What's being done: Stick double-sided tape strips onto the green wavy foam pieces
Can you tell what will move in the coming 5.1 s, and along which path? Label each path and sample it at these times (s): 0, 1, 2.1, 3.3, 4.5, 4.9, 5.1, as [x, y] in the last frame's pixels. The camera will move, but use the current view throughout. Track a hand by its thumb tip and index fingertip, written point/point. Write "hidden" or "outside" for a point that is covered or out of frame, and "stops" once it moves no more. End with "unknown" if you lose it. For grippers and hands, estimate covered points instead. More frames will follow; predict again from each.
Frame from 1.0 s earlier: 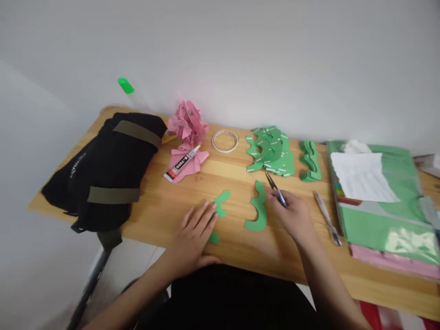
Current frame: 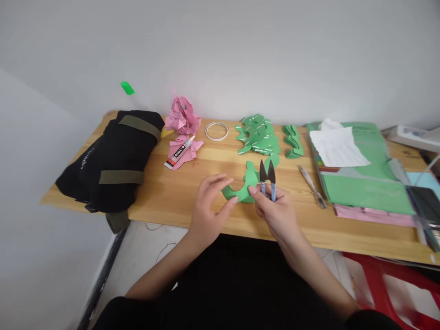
blue-handled thread snips: [267, 181] [258, 168] [248, 164] [302, 143] [311, 156] [301, 174] [295, 172]
double-sided tape roll: [217, 131] [217, 131] [217, 131] [270, 181] [271, 193] [260, 185] [262, 188]
pair of green wavy foam pieces: [245, 186] [239, 175] [226, 162] stops
left hand: [236, 198]/[233, 182] [216, 174]/[221, 180] [217, 143]/[221, 145] [274, 183]/[273, 169] [286, 184]/[284, 181] [272, 179]/[267, 175] [275, 183]/[270, 178]
right hand: [249, 186]/[258, 201] [244, 173]/[255, 187] [241, 167]/[244, 175] [289, 146]/[286, 160] [305, 154]/[305, 146] [310, 162]/[296, 193] [304, 159]/[292, 191]

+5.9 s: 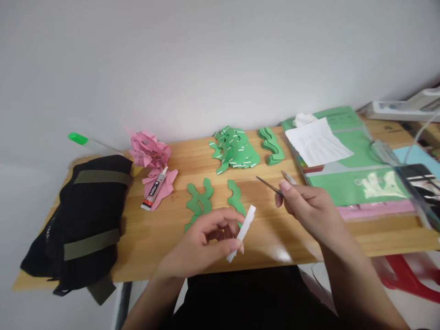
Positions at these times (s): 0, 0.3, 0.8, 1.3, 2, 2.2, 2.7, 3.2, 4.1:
blue-handled thread snips: [274, 189] [274, 198] [264, 225] [263, 231] [267, 220] [266, 222] [263, 222] [263, 212] [290, 189]
double-sided tape roll: [240, 238] [234, 208] [226, 186] [229, 183] [232, 186] [232, 188] [232, 190] [223, 176] [255, 211]
left hand: [244, 240]/[244, 226] [236, 213]/[229, 194] [239, 203]/[216, 167] [249, 204]/[221, 159] [246, 202]/[232, 164] [246, 202]/[233, 165] [247, 204]/[231, 166] [249, 212]/[220, 156] [258, 250]/[251, 174]
right hand: [278, 185]/[281, 213] [283, 197]/[278, 215] [269, 230]/[274, 225] [265, 235]/[276, 236] [269, 215]/[287, 236] [268, 216]/[285, 238] [265, 218]/[285, 238] [267, 209]/[276, 228] [301, 183]/[301, 208]

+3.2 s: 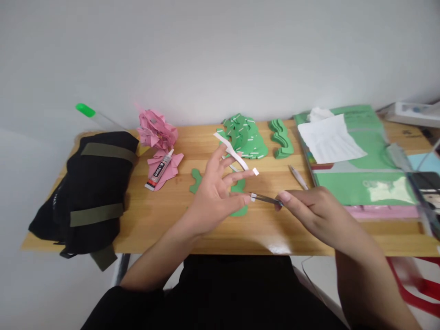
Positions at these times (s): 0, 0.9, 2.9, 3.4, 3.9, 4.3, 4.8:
blue-handled thread snips: [269, 200] [302, 178] [278, 193] [285, 211] [273, 233] [272, 231] [266, 210]
double-sided tape roll: [236, 158] [266, 194] hidden [197, 144] stops
left hand: [258, 197]/[233, 139] [265, 232]/[262, 160] unknown
right hand: [275, 196]/[280, 217] [317, 171]/[310, 199] [290, 188]/[289, 211] [297, 217]/[289, 212] [278, 244]/[283, 229] [279, 239]/[281, 231] [276, 209]/[259, 228]

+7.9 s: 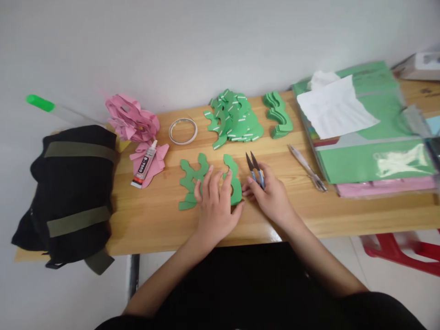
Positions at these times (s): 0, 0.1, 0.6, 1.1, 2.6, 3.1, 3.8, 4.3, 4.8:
blue-handled thread snips: [256, 171] [255, 172] [252, 170] [250, 156] [240, 156] [242, 156] [254, 155] [255, 153] [257, 179]
green wavy foam piece: [234, 181] [234, 180] [234, 179] [235, 180] [235, 181] [236, 179] [234, 178] [234, 178] [222, 180]
left hand: [238, 199]/[232, 174] [230, 194]/[229, 170] [223, 181]/[235, 176] [226, 181]/[237, 179] [225, 180]/[231, 176] [224, 180]/[231, 176] [222, 180]/[231, 176] [216, 180]/[231, 175] [222, 211]/[238, 193]
right hand: [246, 178]/[249, 166] [246, 179]/[248, 166] [244, 178]/[245, 165] [237, 167]/[246, 170] [239, 167]/[243, 175] [238, 166]/[244, 169] [242, 163]/[250, 174] [245, 164]/[254, 169] [240, 188]/[242, 191]

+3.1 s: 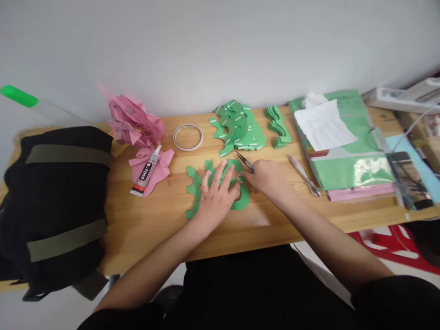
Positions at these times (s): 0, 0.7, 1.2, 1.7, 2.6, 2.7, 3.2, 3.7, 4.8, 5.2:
blue-handled thread snips: [246, 163] [260, 163] [261, 162] [276, 188] [272, 186] [269, 186] [264, 187] [268, 184] [305, 183] [310, 189]
green wavy foam piece: [242, 186] [241, 185] [241, 185] [238, 189] [247, 184] [247, 184] [246, 183] [248, 184] [259, 190] [259, 190]
left hand: [232, 188]/[238, 183] [230, 188]/[238, 183] [224, 187]/[238, 182] [239, 219]/[256, 202] [245, 203]/[245, 206] [245, 202]/[245, 206] [244, 203]/[250, 199] [246, 203]/[255, 198] [258, 205]/[259, 183] [268, 194]/[268, 196]
right hand: [243, 173]/[248, 176] [248, 171]/[255, 181] [252, 171]/[260, 177] [262, 198]/[258, 199] [258, 192]/[265, 199] [257, 192]/[262, 200] [256, 194]/[260, 201] [257, 193]/[265, 198] [278, 187]/[276, 194] [283, 193]/[273, 196]

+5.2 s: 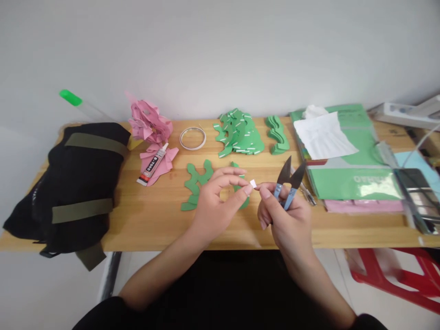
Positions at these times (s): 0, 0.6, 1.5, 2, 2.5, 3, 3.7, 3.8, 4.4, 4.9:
blue-handled thread snips: [287, 185] [258, 192] [256, 186] [253, 195] [253, 204] [271, 190] [283, 178] [279, 178] [251, 166] [243, 157]
left hand: [250, 187]/[250, 190] [247, 178]/[246, 180] [247, 178]/[243, 179] [240, 177]/[241, 154] [245, 195]/[248, 172] [239, 188]/[237, 171] [238, 199]/[235, 163] [239, 201]/[235, 164] [240, 202]/[233, 166] [242, 203]/[230, 164]
right hand: [262, 187]/[255, 191] [267, 190]/[253, 214] [263, 183]/[260, 212] [261, 195]/[267, 214] [259, 202]/[266, 219] [254, 198]/[255, 199] [264, 180]/[267, 188] [261, 180]/[265, 188] [242, 172]/[243, 179] [235, 165]/[236, 171]

